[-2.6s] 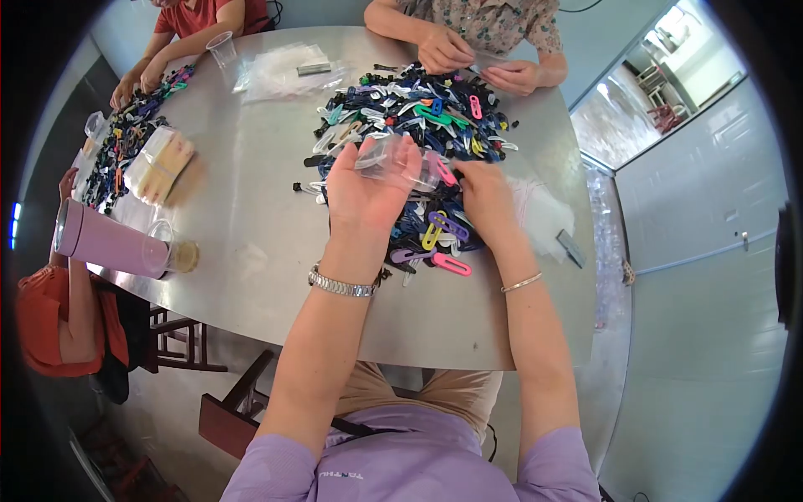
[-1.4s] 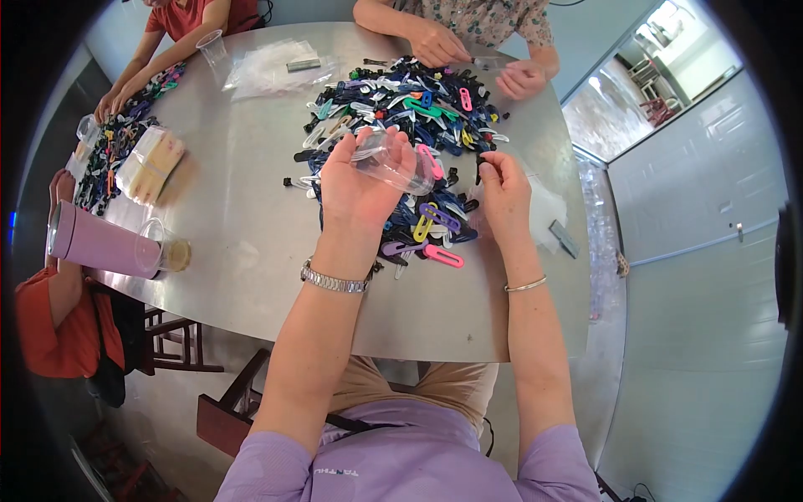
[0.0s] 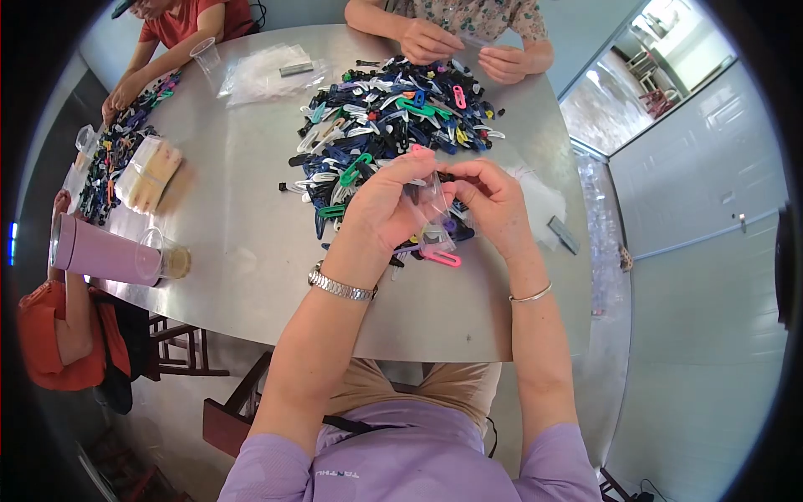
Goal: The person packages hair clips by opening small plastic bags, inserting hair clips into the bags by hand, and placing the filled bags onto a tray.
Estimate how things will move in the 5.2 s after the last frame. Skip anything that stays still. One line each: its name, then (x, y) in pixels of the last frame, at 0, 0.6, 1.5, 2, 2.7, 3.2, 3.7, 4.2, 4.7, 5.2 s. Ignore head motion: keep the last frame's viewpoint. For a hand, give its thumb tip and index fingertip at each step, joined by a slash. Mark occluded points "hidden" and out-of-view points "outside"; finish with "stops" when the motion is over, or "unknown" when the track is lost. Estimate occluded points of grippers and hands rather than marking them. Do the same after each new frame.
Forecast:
clear plastic bag: (429, 207) (434, 213) (391, 169) (378, 166) (402, 171) (404, 171) (355, 145) (360, 144) (389, 164) (364, 154)
black hair clip: hidden hidden (466, 204) (466, 204) (446, 182) (389, 174) (331, 152) (338, 148) (367, 154) (332, 150)
left hand: (432, 160)/(426, 155) (439, 172)/(433, 161) (365, 131)/(374, 134) (342, 132)/(361, 127) (368, 137)/(386, 137) (362, 144)/(379, 144) (312, 137)/(325, 132) (323, 136)/(335, 132) (353, 140)/(369, 136) (319, 134)/(334, 127)
right hand: (455, 185)/(446, 170) (459, 180)/(455, 171) (469, 161)/(464, 159) (474, 189)/(469, 179) (445, 193)/(444, 170) (462, 181)/(466, 158) (451, 185)/(447, 168) (463, 358)/(459, 346) (418, 167)/(414, 144) (449, 166)/(451, 164)

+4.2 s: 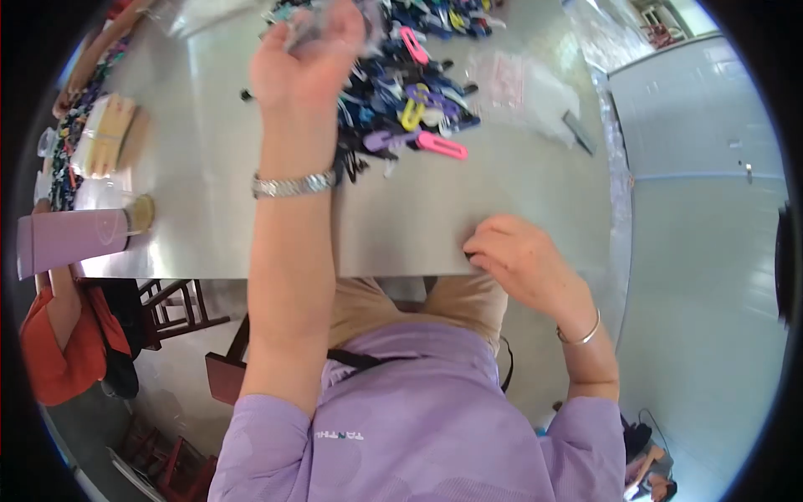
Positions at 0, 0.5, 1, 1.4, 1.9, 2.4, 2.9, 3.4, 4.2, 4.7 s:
clear plastic bag: (333, 28) (370, 42) (337, 35) (347, 39) (345, 40) (342, 41) (341, 41) (343, 40) (334, 28) (382, 22)
pink hair clip: (414, 45) hidden hidden hidden (470, 79) (463, 73) stops
black hair clip: (305, 35) (342, 34) (297, 37) (307, 37) (305, 39) (303, 41) (301, 42) (304, 40) hidden hidden
small dark hair clip: hidden hidden hidden hidden hidden hidden hidden (402, 44) (349, 24) hidden
left hand: (286, 27)/(300, 18) (322, 23)/(343, 14) (280, 24)/(298, 12) (291, 23)/(308, 12) (293, 26)/(308, 15) (290, 26)/(306, 14) (288, 27)/(303, 17) (289, 25)/(305, 14) (288, 29)/(305, 17) (327, 6)/outside
right hand: (477, 268)/(473, 254) (409, 25)/outside (445, 46)/(447, 46) (434, 48)/(431, 39) (458, 61)/(455, 53) (463, 35)/(462, 27) (414, 50)/(409, 41) (412, 49)/(410, 43) (362, 32)/(361, 3) (425, 3)/outside

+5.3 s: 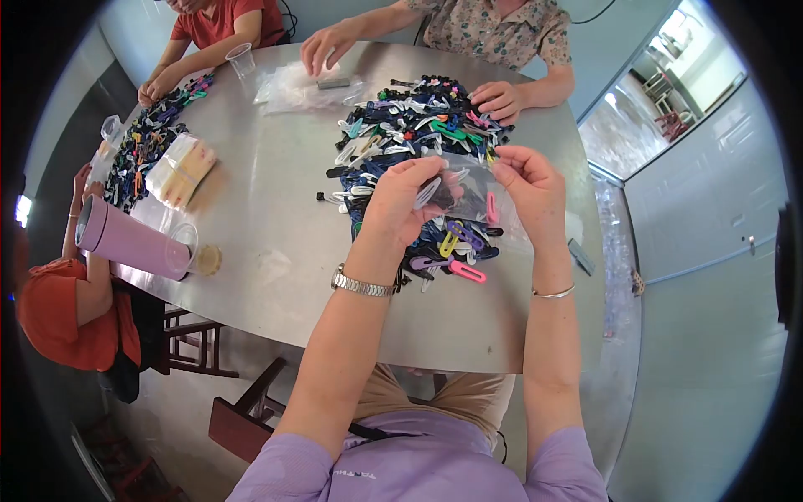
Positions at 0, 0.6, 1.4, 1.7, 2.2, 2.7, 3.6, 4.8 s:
clear plastic bag: (462, 188) (457, 149) (474, 147) (475, 149) (528, 147) (625, 287) hidden hidden
left hand: (432, 157)/(444, 165) (415, 150)/(423, 152) (427, 155)/(431, 159) (424, 153)/(427, 158) (449, 161)/(445, 153) (533, 308)/(550, 289) (534, 307)/(549, 290) (529, 291)/(541, 280)
right hand: (497, 168)/(497, 151) (475, 161)/(463, 163) (481, 162)/(475, 162) (479, 163)/(472, 165) (535, 166)/(534, 162) (631, 291)/(630, 289) (634, 261)/(637, 252) (535, 174)/(539, 174)

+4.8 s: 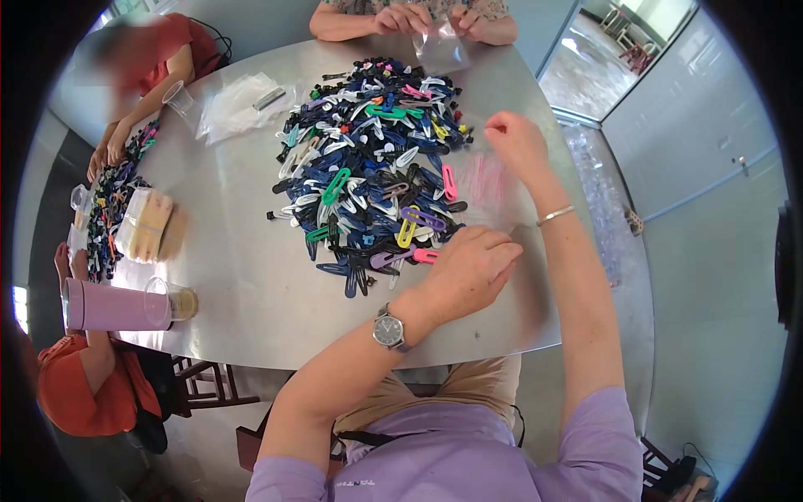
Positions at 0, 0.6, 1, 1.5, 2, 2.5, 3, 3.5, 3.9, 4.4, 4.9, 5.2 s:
clear plastic bag: (487, 176) (438, 180) (440, 186) (459, 199) (446, 186) (429, 157) (383, 198) (386, 199) (369, 194) (372, 192) (378, 195) (379, 195)
left hand: (506, 265)/(517, 251) (430, 170)/(417, 152) (431, 174)/(432, 180) (461, 200)/(455, 192) (427, 180)/(421, 176) (406, 168)/(417, 174) (331, 154)/(358, 140) (345, 157)/(361, 148) (325, 160)/(342, 149) (325, 162)/(341, 151) (330, 162)/(345, 152) (332, 162)/(347, 153)
right hand: (492, 134)/(497, 132) (449, 174)/(443, 165) (465, 165)/(473, 117) (481, 190)/(481, 182) (474, 188)/(475, 185) (480, 170)/(469, 151) (402, 227)/(383, 209) (410, 238)/(382, 218) (466, 151)/(458, 132) (455, 155)/(451, 144) (481, 166)/(474, 157) (460, 173)/(452, 165)

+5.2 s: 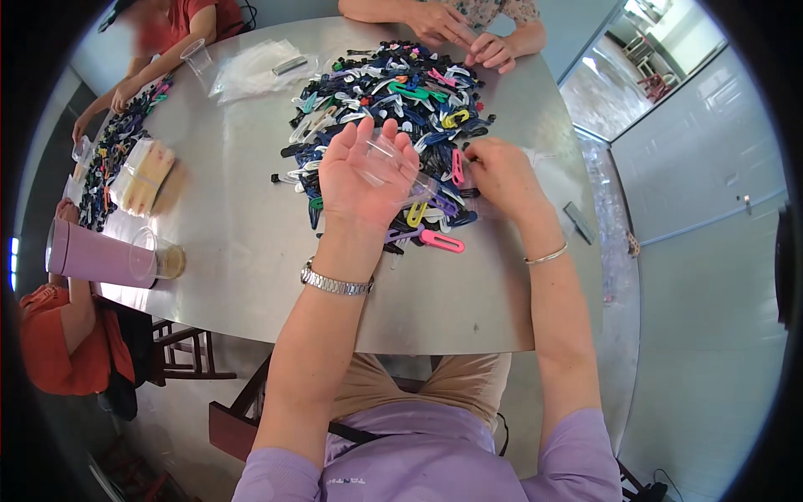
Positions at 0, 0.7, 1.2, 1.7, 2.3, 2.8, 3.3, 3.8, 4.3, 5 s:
clear plastic bag: (395, 168) (396, 158) (390, 160) (391, 159) (388, 162) (384, 163) (384, 163) (390, 160) (359, 143) (384, 155)
pink hair clip: (457, 167) (457, 167) (458, 163) (449, 166) (465, 142) (439, 165) (456, 141) (415, 168) (339, 157) (357, 160)
yellow flower hair clip: hidden (382, 148) (373, 142) (376, 140) (373, 142) (369, 151) (367, 145) (375, 151) (368, 146) (358, 139)
left hand: (352, 127)/(369, 120) (341, 134)/(372, 126) (340, 131)/(364, 124) (338, 130)/(361, 124) (341, 130)/(362, 126) (344, 129)/(361, 125) (341, 129)/(359, 125) (344, 131)/(366, 127) (309, 136)/(336, 126) (326, 130)/(349, 124)
right hand: (477, 161)/(470, 151) (456, 152)/(453, 132) (462, 166)/(465, 153) (460, 176)/(463, 160) (460, 153)/(460, 149) (447, 171)/(454, 167) (462, 150)/(461, 151) (431, 173)/(430, 164) (459, 167)/(458, 151) (453, 168)/(456, 160)

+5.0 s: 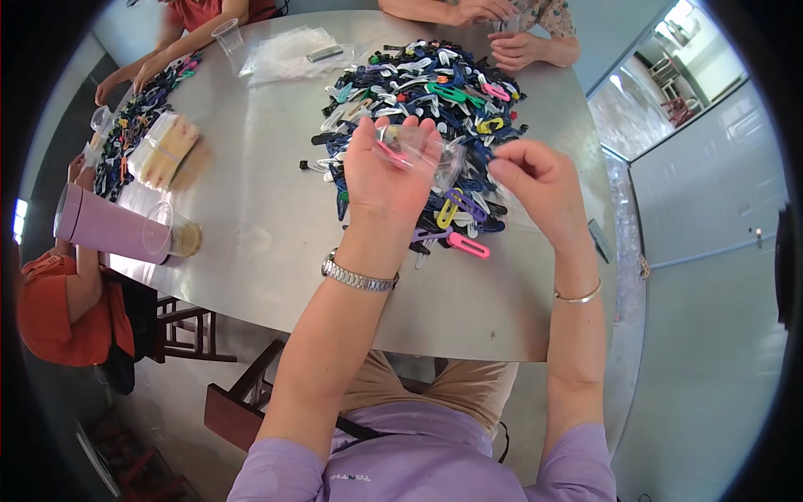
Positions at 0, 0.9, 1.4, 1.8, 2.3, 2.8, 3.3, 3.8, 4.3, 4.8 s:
clear plastic bag: (420, 153) (426, 160) (431, 158) (435, 159) (516, 173) (530, 185) (486, 116) (504, 133) (513, 156) (509, 142)
pink hair clip: (394, 156) (407, 158) (406, 158) (420, 163) (503, 170) (514, 194) (474, 142) (497, 157) (519, 182) (513, 171)
yellow flower hair clip: (390, 134) (412, 134) (408, 136) (408, 144) (451, 152) (500, 165) (479, 154) (458, 144) (483, 194) hidden
dark blue hair clip: (491, 154) (425, 161) (424, 159) hidden hidden hidden hidden hidden hidden hidden
black hair clip with red flower: hidden hidden (486, 137) (439, 166) (515, 177) (532, 204) hidden hidden hidden hidden
left hand: (365, 121)/(388, 119) (380, 126)/(405, 121) (380, 126)/(402, 125) (381, 127)/(404, 129) (458, 144)/(479, 148) (480, 154)/(505, 169) (438, 126)/(470, 126) (462, 139)/(482, 137) (456, 135)/(480, 136) (489, 159)/(497, 150)
right hand: (490, 174)/(493, 167) (516, 118)/(512, 106) (492, 149)/(492, 136) (462, 158)/(469, 130) (553, 143)/(554, 121) (566, 146)/(557, 124) (511, 150)/(513, 108) (529, 144)/(517, 131) (545, 137)/(534, 134) (543, 139)/(528, 132)

